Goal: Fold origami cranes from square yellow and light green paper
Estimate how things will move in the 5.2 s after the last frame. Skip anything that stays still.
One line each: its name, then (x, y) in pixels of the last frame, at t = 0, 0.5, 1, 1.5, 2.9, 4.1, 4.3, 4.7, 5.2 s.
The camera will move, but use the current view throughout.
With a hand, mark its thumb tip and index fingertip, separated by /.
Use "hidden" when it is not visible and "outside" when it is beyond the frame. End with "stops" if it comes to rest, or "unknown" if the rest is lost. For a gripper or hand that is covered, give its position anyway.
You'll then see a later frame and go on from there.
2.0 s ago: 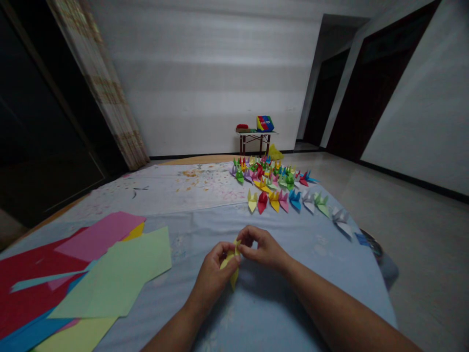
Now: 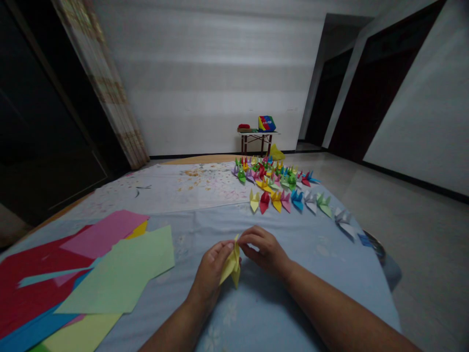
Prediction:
yellow origami crane: (232, 264) (234, 263) (232, 257) (229, 251) (232, 255) stops

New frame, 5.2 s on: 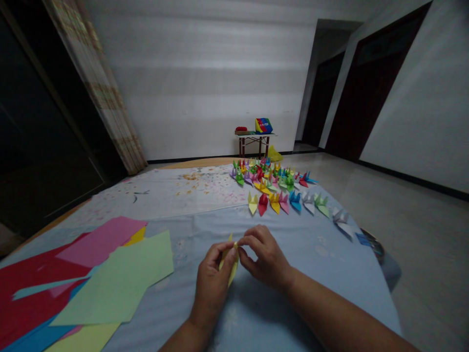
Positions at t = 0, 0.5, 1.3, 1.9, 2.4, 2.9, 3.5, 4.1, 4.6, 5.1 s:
yellow origami crane: (231, 260) (231, 261) (232, 264) (231, 265) (231, 265) (232, 265) (234, 269) stops
right hand: (242, 251)/(238, 246) (242, 250)/(240, 246) (242, 252)/(241, 252) (243, 250)/(242, 252) (241, 252)/(240, 253) (240, 255)/(238, 256) (242, 246)/(244, 252) (240, 248)/(241, 251) (240, 250)/(242, 255) (238, 252)/(240, 257)

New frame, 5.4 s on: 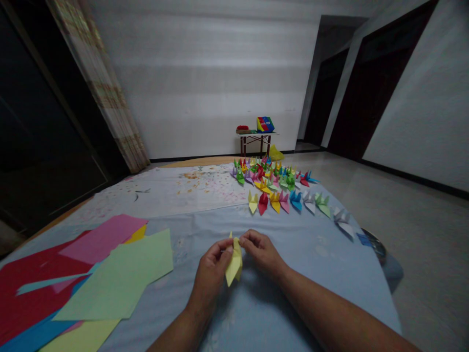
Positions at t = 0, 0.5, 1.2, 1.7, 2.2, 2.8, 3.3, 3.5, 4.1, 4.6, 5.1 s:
yellow origami crane: (234, 261) (234, 263) (231, 260) (231, 259) (230, 258) (240, 243) (237, 245) (240, 251) stops
left hand: (236, 249)/(236, 241) (238, 254)/(233, 238) (233, 247)/(224, 235) (230, 245)/(226, 235) (229, 243)/(226, 236) (237, 247)/(235, 246) (239, 252)/(237, 259) (243, 254)/(243, 262) (244, 255)/(246, 264) (245, 255)/(247, 265) (247, 257)/(249, 267)
right hand: (241, 240)/(241, 247) (236, 243)/(240, 246) (244, 231)/(241, 240) (237, 241)/(232, 256) (234, 244)/(231, 265) (243, 238)/(241, 229) (243, 234)/(242, 243) (239, 238)/(243, 250) (242, 235)/(247, 246) stops

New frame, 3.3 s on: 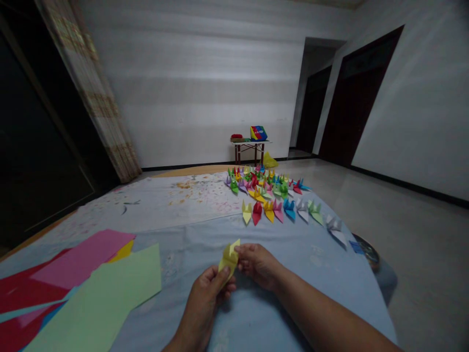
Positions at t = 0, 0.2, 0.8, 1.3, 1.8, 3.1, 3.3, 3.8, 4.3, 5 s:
yellow origami crane: (229, 260) (233, 266) (235, 267) (235, 267) (236, 268) (237, 270) (237, 270) stops
left hand: (232, 267)/(230, 275) (235, 270)/(236, 278) (236, 270)/(239, 280) (238, 271)/(241, 281) (239, 273)/(242, 283) (242, 275)/(243, 287) (240, 273)/(243, 286) (239, 272)/(244, 287) (239, 272)/(242, 289) (236, 272)/(243, 282)
right hand: (236, 247)/(235, 257) (232, 252)/(236, 265) (235, 248)/(240, 260) (235, 247)/(240, 261) (236, 247)/(243, 260) (233, 254)/(240, 266) (234, 253)/(242, 265) (238, 248)/(245, 258) stops

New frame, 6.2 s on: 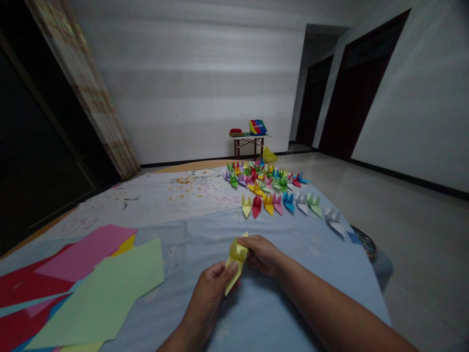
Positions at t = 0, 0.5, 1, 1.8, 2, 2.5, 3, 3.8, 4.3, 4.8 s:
yellow origami crane: (237, 257) (238, 257) (223, 246) (229, 246) (228, 250) (229, 245) (278, 229) (298, 230) (319, 220) (317, 219)
left hand: (238, 263)/(241, 274) (239, 264)/(242, 269) (227, 257)/(229, 254) (234, 262)/(234, 259) (234, 264)/(234, 264) (236, 264)/(235, 265) (236, 263)/(234, 259) (241, 265)/(239, 261) stops
right hand: (237, 238)/(242, 249) (238, 237)/(243, 249) (236, 242)/(235, 234) (235, 240)/(235, 241) (235, 242)/(234, 242) (234, 243)/(232, 239) (283, 223)/(281, 223) (307, 225)/(303, 223) (326, 213)/(322, 211) (327, 212)/(319, 207)

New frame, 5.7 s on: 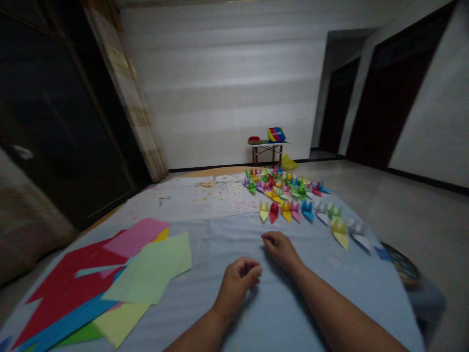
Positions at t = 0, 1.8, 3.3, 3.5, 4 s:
light green paper square: (141, 274) (156, 272) (231, 273) stops
left hand: (262, 269)/(260, 269) (143, 303)/(152, 281) (197, 268)/(191, 255) (193, 261)/(185, 251) (240, 260)/(237, 248)
right hand: (265, 240)/(260, 238) (265, 245)/(259, 244) (251, 273)/(246, 259) (252, 272)/(246, 257) (252, 306)/(239, 276)

